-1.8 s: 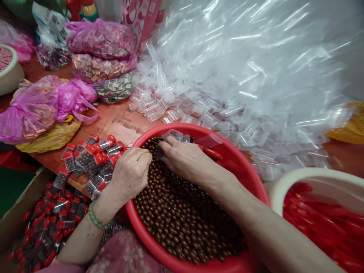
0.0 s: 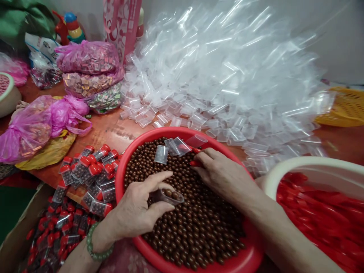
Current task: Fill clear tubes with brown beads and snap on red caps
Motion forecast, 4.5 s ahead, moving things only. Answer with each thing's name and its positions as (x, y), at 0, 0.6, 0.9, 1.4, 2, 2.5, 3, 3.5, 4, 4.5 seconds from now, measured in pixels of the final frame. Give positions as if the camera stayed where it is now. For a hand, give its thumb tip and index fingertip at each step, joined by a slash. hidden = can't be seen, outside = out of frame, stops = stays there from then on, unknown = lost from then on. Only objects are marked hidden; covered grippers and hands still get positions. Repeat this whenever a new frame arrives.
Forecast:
clear plastic tube: (168, 197) (172, 201) (168, 198) (163, 193) (168, 200) (165, 194) (164, 196) (161, 197) (169, 208) (176, 218)
red hinged cap: (195, 163) (206, 183) (197, 195) (180, 198) (187, 195) (190, 185) (171, 188) (168, 188) (174, 200) (185, 211)
left hand: (171, 205)/(173, 173) (186, 209)/(185, 197) (187, 207)/(179, 199) (176, 202)/(170, 199) (182, 209)/(179, 205) (176, 200)/(176, 195) (172, 202)/(171, 204) (172, 203)/(171, 203) (196, 222)/(192, 212) (199, 229)/(194, 230)
right hand: (194, 163)/(195, 167) (209, 173)/(213, 171) (198, 196)/(201, 184) (192, 198)/(170, 179) (191, 200)/(185, 194) (194, 191)/(191, 182) (177, 195)/(171, 190) (158, 208)/(163, 178) (168, 221)/(166, 190) (191, 217)/(181, 210)

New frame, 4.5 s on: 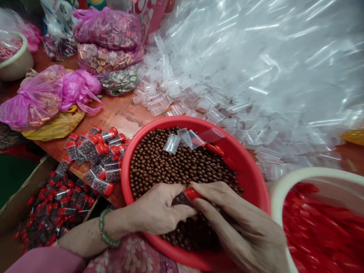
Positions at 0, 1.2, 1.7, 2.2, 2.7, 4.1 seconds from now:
clear plastic tube: (181, 200) (196, 219) (80, 201) hidden hidden hidden
red hinged cap: (192, 195) (201, 210) (94, 206) hidden hidden hidden
clear plastic tube: (184, 137) (184, 137) (184, 137) (183, 133) (185, 168) (176, 182)
right hand: (198, 201)/(190, 192) (181, 215)/(186, 196) (194, 165)/(190, 156) (180, 137)/(178, 127) (180, 173)/(184, 175) (203, 148)/(199, 145)

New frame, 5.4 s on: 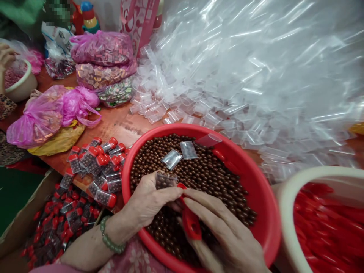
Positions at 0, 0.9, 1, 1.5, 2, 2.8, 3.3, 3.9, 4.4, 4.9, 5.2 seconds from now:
clear plastic tube: (167, 182) (181, 191) (180, 190) (190, 192) (195, 201) (196, 206) (188, 196) (185, 193) (184, 197) stops
red hinged cap: (189, 217) (195, 199) (196, 198) (199, 190) (205, 201) (223, 201) (217, 194) (195, 188) (198, 194) (196, 192) (191, 192)
left hand: (193, 192)/(176, 188) (186, 200)/(189, 202) (183, 199)/(191, 199) (187, 201)/(199, 191) (188, 208)/(204, 200) (209, 219)/(208, 212) (203, 207)/(204, 200) (214, 210)/(202, 213) (201, 212)/(217, 206) (211, 213)/(231, 210) (194, 211)/(201, 211)
right hand: (190, 219)/(178, 201) (203, 211)/(183, 187) (200, 209)/(185, 187) (195, 193)/(188, 176) (199, 199)/(189, 188) (217, 203)/(220, 197) (213, 197)/(219, 191) (191, 190)/(198, 188) (198, 197)/(204, 195) (194, 194)/(200, 193) (190, 196)/(189, 191)

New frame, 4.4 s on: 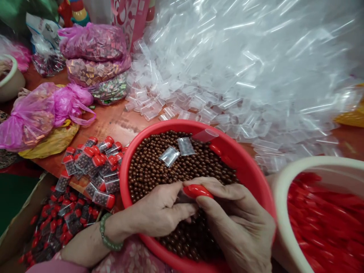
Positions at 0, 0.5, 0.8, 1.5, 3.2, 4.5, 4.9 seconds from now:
red hinged cap: (197, 192) (195, 191) (190, 190) (187, 188) hidden (187, 206) (180, 224)
left hand: (201, 211)/(216, 203) (212, 212)/(231, 207) (194, 210)/(201, 209) (207, 205)/(191, 215) (142, 215)/(153, 224) (178, 211)/(185, 186) (163, 217)/(180, 215)
right hand: (197, 196)/(204, 194) (194, 193)/(200, 192) (189, 194)/(189, 190) (168, 218)/(187, 181) (169, 235)/(151, 206) (176, 165)/(152, 171) (162, 197)/(144, 182)

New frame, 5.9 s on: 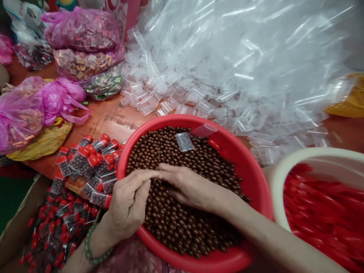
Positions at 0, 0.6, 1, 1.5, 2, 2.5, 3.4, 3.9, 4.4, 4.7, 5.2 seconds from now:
clear plastic tube: (161, 180) (175, 189) (184, 196) (176, 196) (166, 183) (178, 195) (178, 207) (190, 211) (191, 219) stops
red hinged cap: hidden (219, 141) (219, 141) (219, 141) (219, 141) (207, 146) (207, 223) (228, 251) (232, 225) (212, 222) (199, 211)
left hand: (148, 182)/(163, 178) (170, 194)/(177, 169) (183, 203)/(188, 198) (176, 202)/(185, 203) (177, 191)/(182, 185) (188, 199)/(192, 195) (210, 226)/(188, 206) (223, 238)/(199, 215) (209, 234)/(211, 223) (207, 236)/(210, 227) (226, 243)/(200, 238)
right hand: (169, 184)/(153, 183) (176, 202)/(159, 191) (194, 200)/(191, 191) (184, 204)/(197, 208) (216, 154)/(215, 156) (211, 152)/(205, 151) (208, 217)/(185, 191) (237, 254)/(204, 230) (228, 220)/(217, 203) (213, 220)/(199, 207) (184, 242)/(190, 189)

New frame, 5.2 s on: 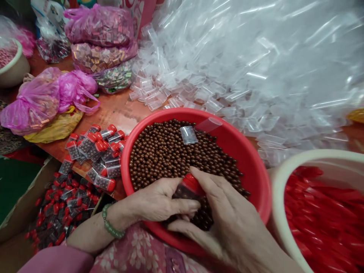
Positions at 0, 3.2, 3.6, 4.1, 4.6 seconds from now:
clear plastic tube: (189, 135) hidden hidden hidden (173, 170)
handful of red caps: hidden outside (236, 149) (214, 145) (214, 145)
left hand: (215, 213)/(193, 212) (209, 138)/(204, 140) (184, 138)/(186, 140) (169, 148)/(189, 141) (171, 178)/(190, 154)
right hand: (178, 213)/(188, 168) outside/(350, 187) (220, 152)/(222, 151) (229, 142)/(227, 123) (179, 171)/(179, 172)

